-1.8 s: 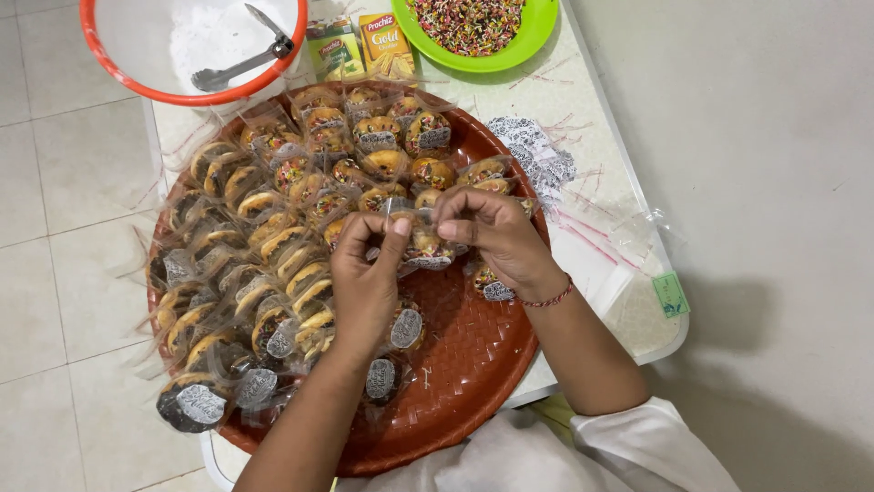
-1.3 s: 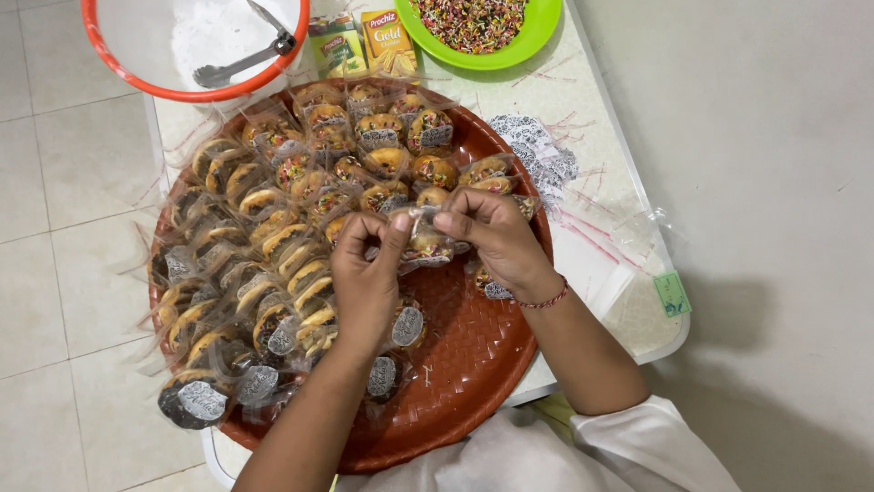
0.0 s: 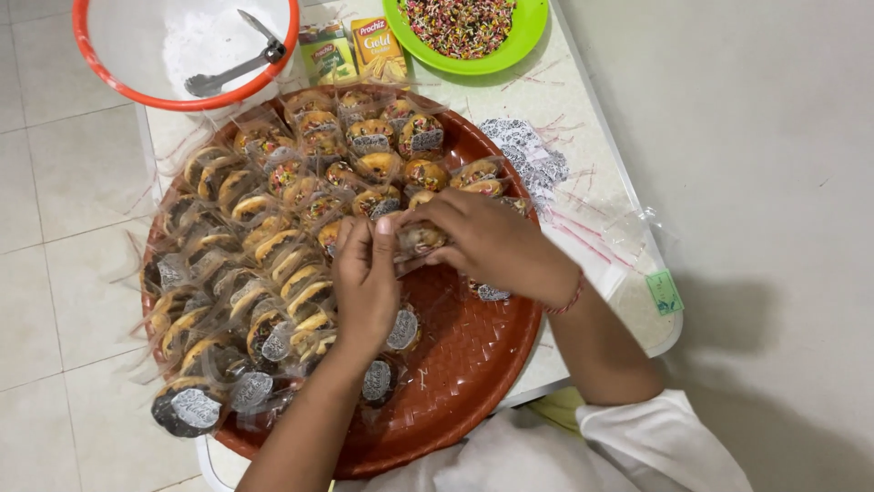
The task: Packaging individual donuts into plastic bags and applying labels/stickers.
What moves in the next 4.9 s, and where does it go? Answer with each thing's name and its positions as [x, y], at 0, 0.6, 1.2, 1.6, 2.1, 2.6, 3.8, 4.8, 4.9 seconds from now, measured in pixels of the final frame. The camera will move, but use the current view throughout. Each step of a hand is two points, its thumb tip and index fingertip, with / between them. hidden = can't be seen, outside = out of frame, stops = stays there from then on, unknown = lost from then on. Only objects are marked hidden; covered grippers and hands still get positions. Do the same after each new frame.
bagged sprinkle donut: [421, 241] [445, 138] [452, 156] stops
bagged sprinkle donut: [425, 175] [425, 175] [425, 175] [419, 170] [425, 169] [410, 234] stops
left hand: [379, 219]/[386, 258] [382, 226]/[387, 219] [368, 225]/[373, 218] [365, 225]/[371, 219] [368, 222]/[365, 213] [424, 252]/[400, 217] stops
right hand: [430, 259]/[415, 217] [465, 154]/[457, 128] [442, 180]/[443, 163] [439, 168]/[440, 162] [457, 153]/[456, 150] [451, 216]/[444, 194] [521, 118]/[512, 104] [534, 116]/[531, 113] [537, 118]/[533, 118]

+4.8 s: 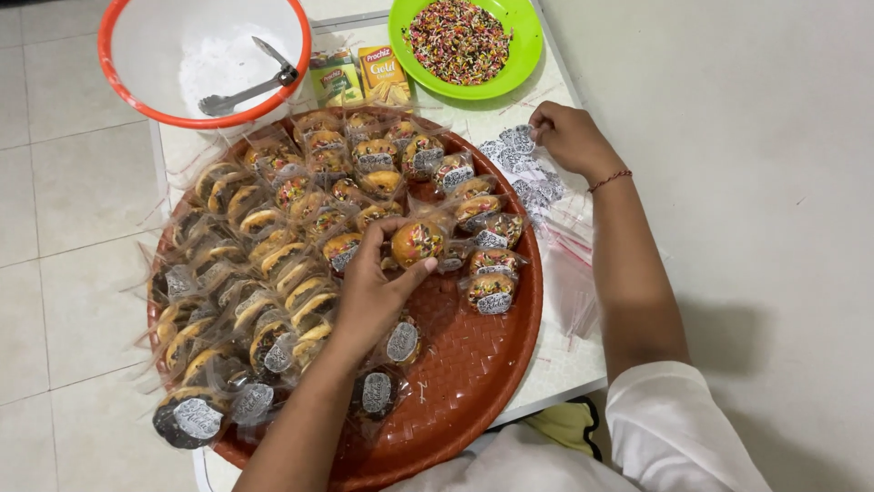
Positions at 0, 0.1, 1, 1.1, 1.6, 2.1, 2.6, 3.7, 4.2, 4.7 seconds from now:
black-and-white label sticker: [518, 139] [519, 144] [458, 161] [461, 163] [451, 179] [457, 175] [450, 211] [444, 221] [425, 233] [427, 238]
right hand: [535, 135]/[532, 133] [539, 138]/[535, 138] [478, 159]/[473, 153] [477, 166]/[476, 157] [466, 184]/[457, 178] [471, 180]/[477, 157] [460, 194]/[461, 185] [462, 206]/[457, 198] [464, 202]/[451, 213] [453, 227]/[442, 220]

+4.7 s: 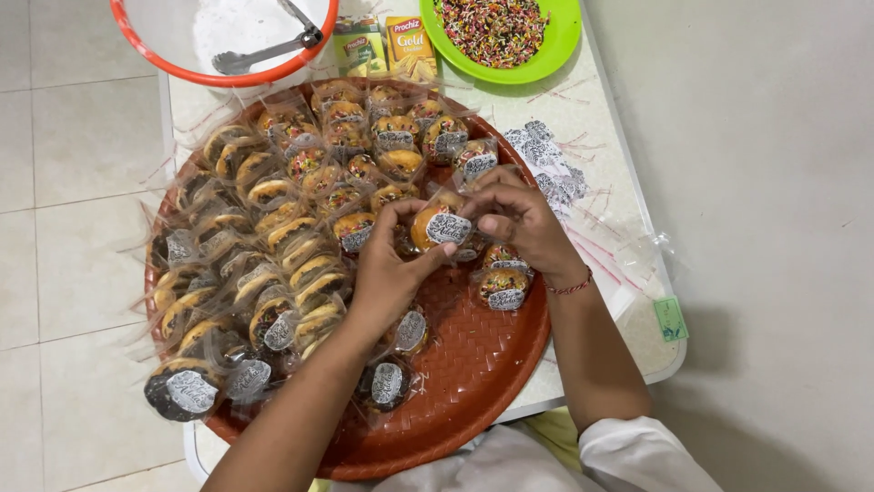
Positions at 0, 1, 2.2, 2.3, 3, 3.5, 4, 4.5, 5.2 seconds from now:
bagged sprinkle donut: [438, 227] [416, 218] [418, 219] [420, 218] [448, 226] [437, 226] [435, 221] [435, 225] [446, 228]
black-and-white label sticker: [448, 228] [424, 217] [425, 218] [426, 219] [452, 234] [440, 231] [438, 225] [438, 230] [449, 238]
left hand: [453, 250]/[425, 210] [429, 234]/[387, 203] [432, 235]/[391, 203] [433, 237]/[389, 201] [453, 257]/[424, 203] [433, 238]/[423, 206] [431, 235]/[416, 204] [434, 237]/[418, 207] [445, 250]/[426, 212]
right hand: [478, 220]/[465, 211] [564, 169]/[576, 142] [566, 162]/[578, 133] [564, 154]/[577, 127] [466, 235]/[460, 205] [715, 128]/[660, 148] [660, 86]/[630, 107] unknown

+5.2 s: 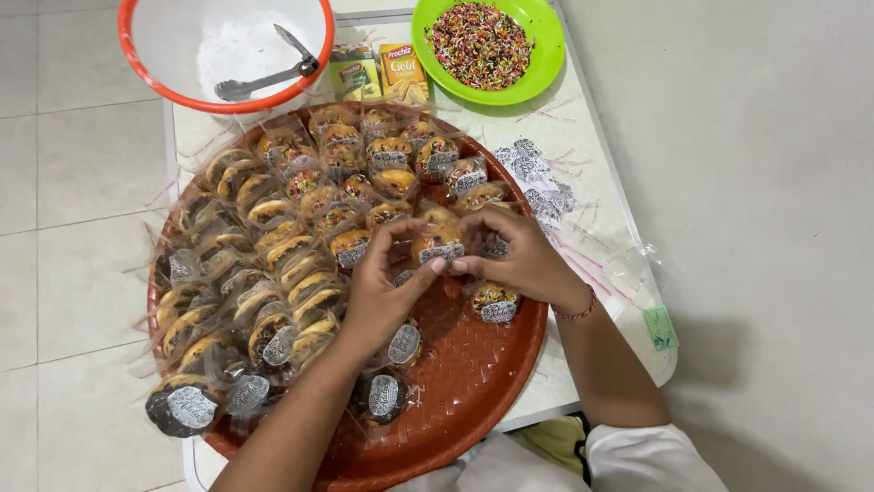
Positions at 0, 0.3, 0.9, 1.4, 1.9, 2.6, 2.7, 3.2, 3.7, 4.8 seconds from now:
bagged sprinkle donut: [438, 243] [446, 251] [432, 260] [421, 278] [431, 286] [446, 280] [447, 282] [439, 274] [411, 262] [419, 264]
black-and-white label sticker: [441, 253] [449, 257] [432, 267] [416, 282] [430, 294] [449, 288] [450, 290] [437, 283] [414, 268] [422, 270]
left hand: [438, 265]/[419, 228] [410, 247]/[416, 225] [397, 241]/[401, 238] [398, 242]/[404, 242] [422, 249]/[423, 252] [442, 259]/[444, 265] [442, 259]/[445, 265] [423, 254]/[430, 261] [381, 241]/[385, 246] [389, 240]/[392, 242]
right hand: [454, 264]/[455, 229] [461, 267]/[462, 239] [451, 278]/[451, 248] [449, 292]/[447, 271] [439, 229]/[431, 232] [446, 261]/[443, 258] [447, 260]/[443, 256] [443, 248]/[437, 248] [578, 175]/[577, 170] [551, 234]/[547, 214]

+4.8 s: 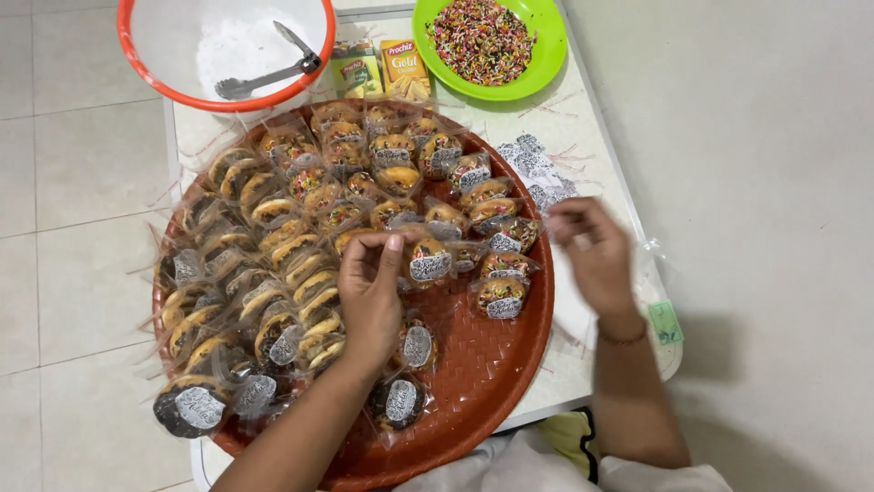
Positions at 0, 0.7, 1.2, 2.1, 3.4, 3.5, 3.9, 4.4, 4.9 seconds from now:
bagged sprinkle donut: [427, 261] [441, 260] [443, 260] [438, 256] [443, 263] [439, 266] [436, 271] [433, 262] [446, 159]
black-and-white label sticker: [430, 267] [443, 266] [443, 264] [443, 263] hidden hidden hidden hidden [449, 162]
left hand: [397, 237]/[400, 239] [433, 251]/[428, 241] [426, 245]/[425, 242] [405, 244]/[410, 245] [413, 246]/[410, 274] [410, 247]/[411, 278] [415, 261]/[405, 284] [400, 243]/[395, 259] [414, 253]/[405, 234]
right hand: [559, 229]/[555, 209] [450, 264]/[446, 233] [462, 243]/[459, 237] [467, 244]/[464, 242] [463, 244]/[475, 275] [460, 250]/[477, 281] [459, 266]/[469, 267] [435, 278]/[432, 245] [448, 178]/[466, 143]

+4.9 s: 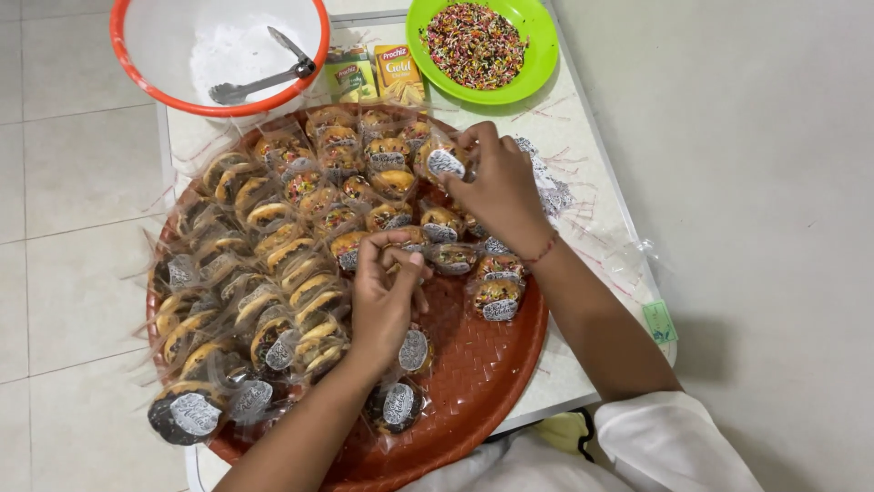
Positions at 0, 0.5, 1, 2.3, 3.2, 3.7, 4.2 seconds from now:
bagged sprinkle donut: [442, 161] [435, 173] [435, 185] stops
bagged sprinkle donut: [439, 155] [439, 155] [439, 155] [440, 132] [429, 273] [440, 293] [441, 291]
black-and-white label sticker: [445, 164] [434, 178] [434, 190] stops
left hand: [412, 254]/[403, 236] [407, 251]/[399, 235] [408, 253]/[398, 234] [394, 260]/[386, 251] [414, 241]/[412, 236] [442, 263]/[439, 258] [452, 278]/[445, 268]
right hand: [444, 180]/[461, 146] [433, 191]/[448, 165] [444, 188]/[447, 186] [459, 134]/[466, 129] [455, 256]/[461, 247] [468, 240]/[454, 245] [457, 285]/[452, 277]

